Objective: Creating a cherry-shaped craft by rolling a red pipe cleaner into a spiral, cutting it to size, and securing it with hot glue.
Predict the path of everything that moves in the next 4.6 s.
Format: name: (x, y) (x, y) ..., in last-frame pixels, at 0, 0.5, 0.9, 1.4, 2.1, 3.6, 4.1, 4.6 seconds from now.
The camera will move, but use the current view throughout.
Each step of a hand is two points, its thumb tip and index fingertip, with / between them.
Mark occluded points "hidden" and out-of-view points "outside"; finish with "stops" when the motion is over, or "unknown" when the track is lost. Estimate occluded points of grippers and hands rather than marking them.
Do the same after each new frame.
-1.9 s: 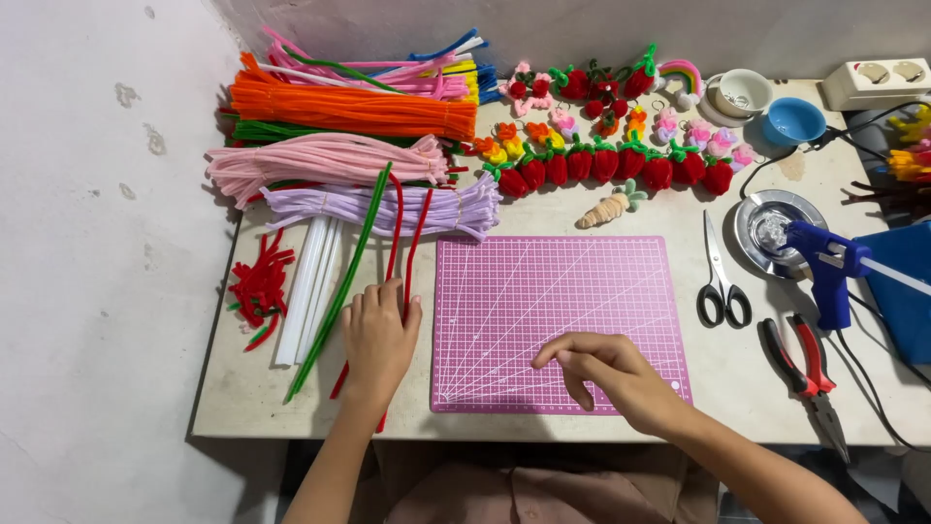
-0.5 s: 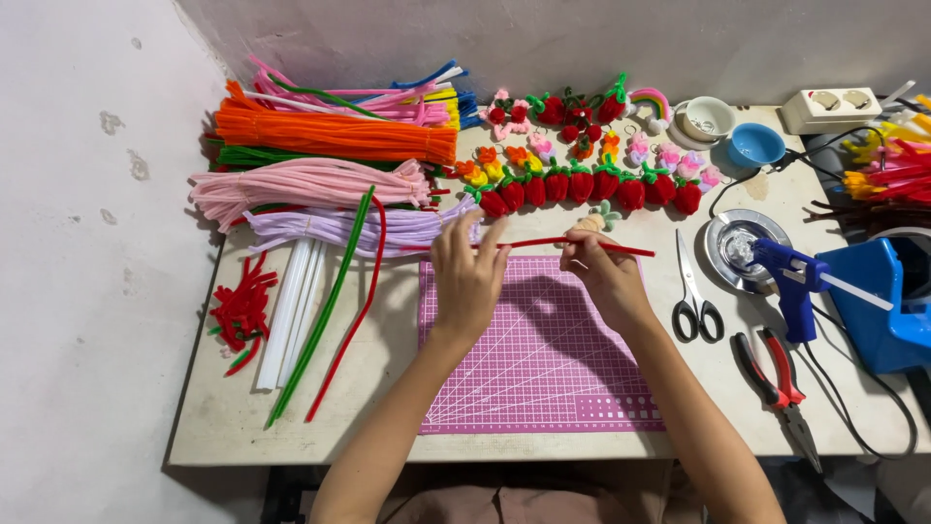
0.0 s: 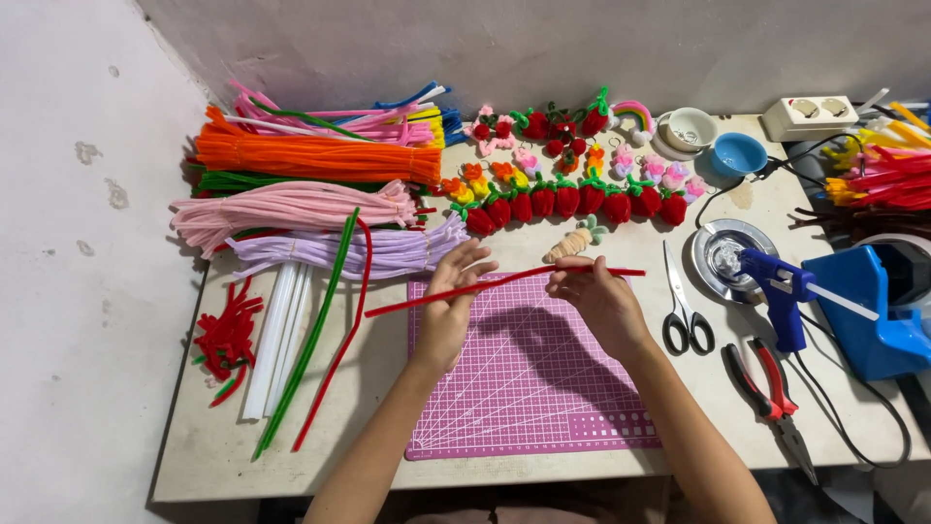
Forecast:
red pipe cleaner: (505, 279) (515, 271) (606, 270) (769, 315) (567, 382) (536, 436) stops
left hand: (476, 275)/(475, 243) (433, 260)/(457, 254) (500, 286)/(505, 279) (486, 301)/(493, 290) (496, 381)/(501, 378) (412, 454)/(412, 449) stops
right hand: (604, 259)/(557, 262) (613, 253)/(586, 267) (726, 244)/(692, 249) (775, 317)/(754, 303) (521, 375)/(517, 375) (501, 449)/(495, 442) (502, 451)/(497, 448) (496, 447)/(496, 442)

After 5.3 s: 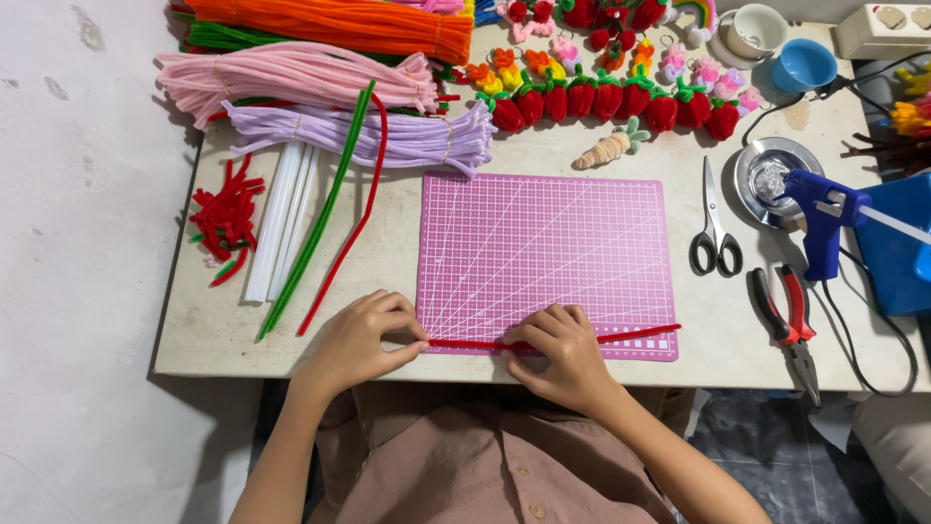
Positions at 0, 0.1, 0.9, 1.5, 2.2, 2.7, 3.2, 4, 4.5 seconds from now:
red pipe cleaner: (553, 342) (553, 342) (565, 307) (633, 153) (635, 153) (646, 176) (647, 185) (652, 193) (554, 252)
left hand: (423, 347)/(420, 344) (423, 347)/(420, 344) (454, 309)/(456, 308) (577, 240)/(578, 233) (566, 206)/(571, 212) (543, 200)/(551, 221) (532, 209)/(536, 229) (537, 219)/(537, 231) (534, 179)/(534, 174)
right hand: (504, 351)/(508, 345) (504, 352)/(508, 345) (537, 305)/(540, 306) (638, 155)/(642, 154) (632, 159)/(635, 155) (630, 173)/(629, 169) (632, 184)/(630, 180) (627, 187)/(623, 182) (557, 258)/(549, 255)

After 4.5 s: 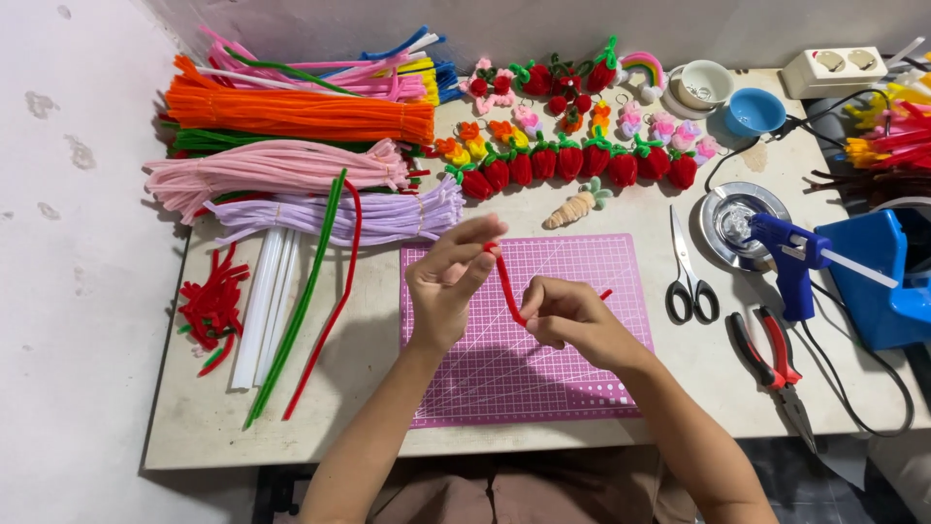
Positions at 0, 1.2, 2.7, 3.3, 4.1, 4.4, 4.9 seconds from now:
red pipe cleaner: (524, 322) (553, 316) (583, 274) (568, 278) (568, 288) (579, 282) (561, 309)
left hand: (495, 256)/(495, 251) (497, 288)/(490, 266) (538, 289)/(523, 240) (523, 283)/(529, 278) (535, 282)/(533, 273) (529, 271)/(524, 264) (529, 275)/(534, 287)
right hand: (529, 324)/(521, 322) (563, 316)/(550, 317) (530, 280)/(530, 270) (522, 281)/(518, 271) (530, 282)/(522, 279) (531, 279)/(530, 271) (533, 288)/(525, 291)

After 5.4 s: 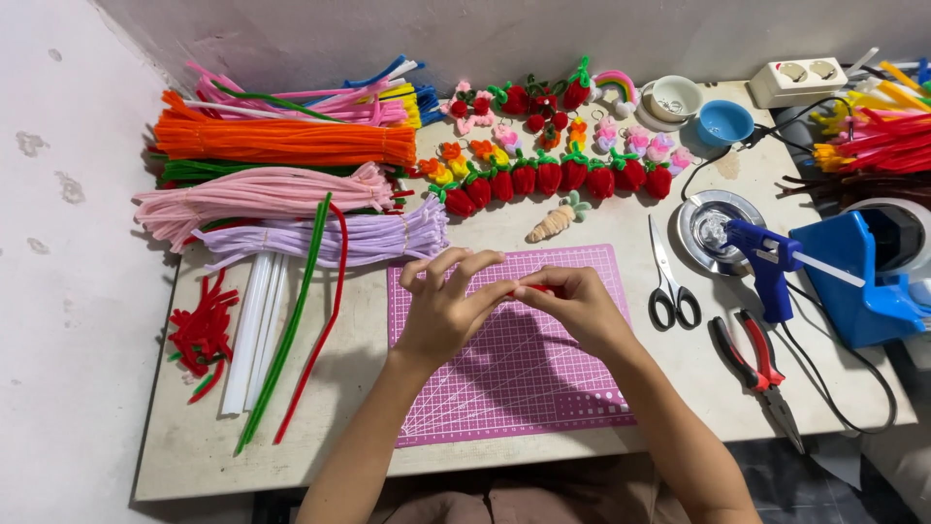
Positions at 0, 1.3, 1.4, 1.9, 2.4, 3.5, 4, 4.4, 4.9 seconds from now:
red pipe cleaner: (553, 295) (566, 296) (561, 294) (559, 325) (556, 326) (559, 331) (565, 329) (556, 330) (567, 323)
left hand: (509, 290)/(512, 283) (514, 285)/(508, 283) (508, 283)/(501, 280) (519, 293)/(516, 282) (523, 308)/(520, 301) (518, 298)/(515, 292) (522, 295)/(521, 290) (500, 287)/(509, 286) (489, 268)/(511, 275)

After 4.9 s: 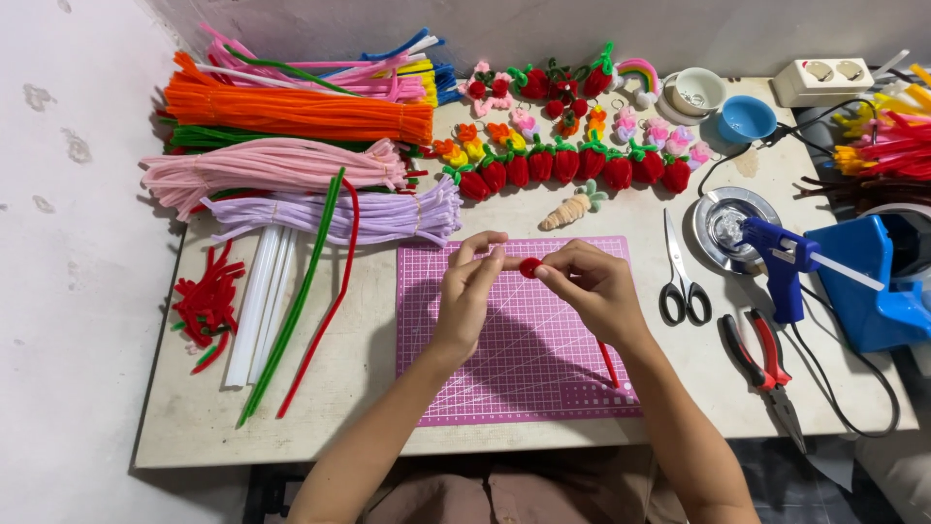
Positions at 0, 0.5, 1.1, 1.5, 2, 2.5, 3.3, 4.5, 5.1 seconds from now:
red pipe cleaner: (582, 310) (578, 315) (558, 320) (561, 318) (565, 325) (564, 327) (529, 271) (563, 302) (559, 312)
left hand: (505, 251)/(526, 260) (519, 260)/(509, 266) (500, 248)/(522, 265) (523, 268)/(521, 260) (525, 277)/(522, 271) (514, 291)/(513, 276) (520, 270)/(515, 265) (523, 269)/(520, 277) (523, 264)/(520, 267)
right hand: (539, 270)/(536, 270) (532, 273)/(529, 263) (527, 273)/(524, 275) (531, 273)/(530, 274) (528, 281)/(527, 282) (524, 286)/(520, 285) (529, 277)/(527, 271) (538, 275)/(532, 278) (532, 272)/(533, 266)

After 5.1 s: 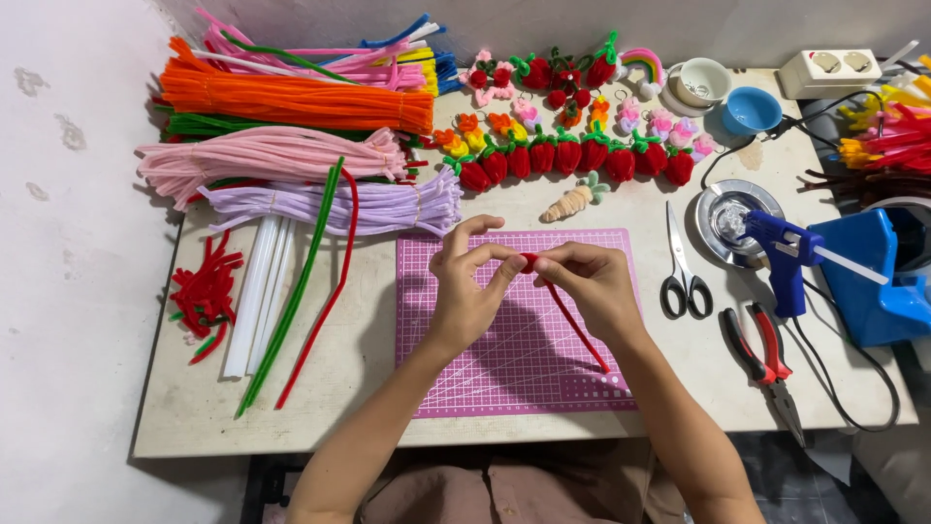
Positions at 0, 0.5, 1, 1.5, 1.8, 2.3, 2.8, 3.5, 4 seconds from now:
red pipe cleaner: (560, 304) (524, 314) (527, 263) (545, 296) (543, 293) (549, 296) (538, 299) (564, 301) (569, 299)
left hand: (524, 256)/(521, 260) (519, 251)/(520, 255) (520, 254)/(514, 256) (509, 252)/(514, 258) (508, 253)/(512, 259) (508, 253)/(510, 258) (508, 255)/(512, 258) (521, 255)/(527, 278) (518, 263)/(520, 261)
right hand: (533, 264)/(534, 258) (521, 261)/(520, 260) (529, 268)/(525, 259) (521, 263)/(519, 254) (522, 258)/(520, 248) (527, 255)/(526, 248) (517, 260)/(515, 255) (526, 275)/(525, 275) (533, 268)/(532, 269)

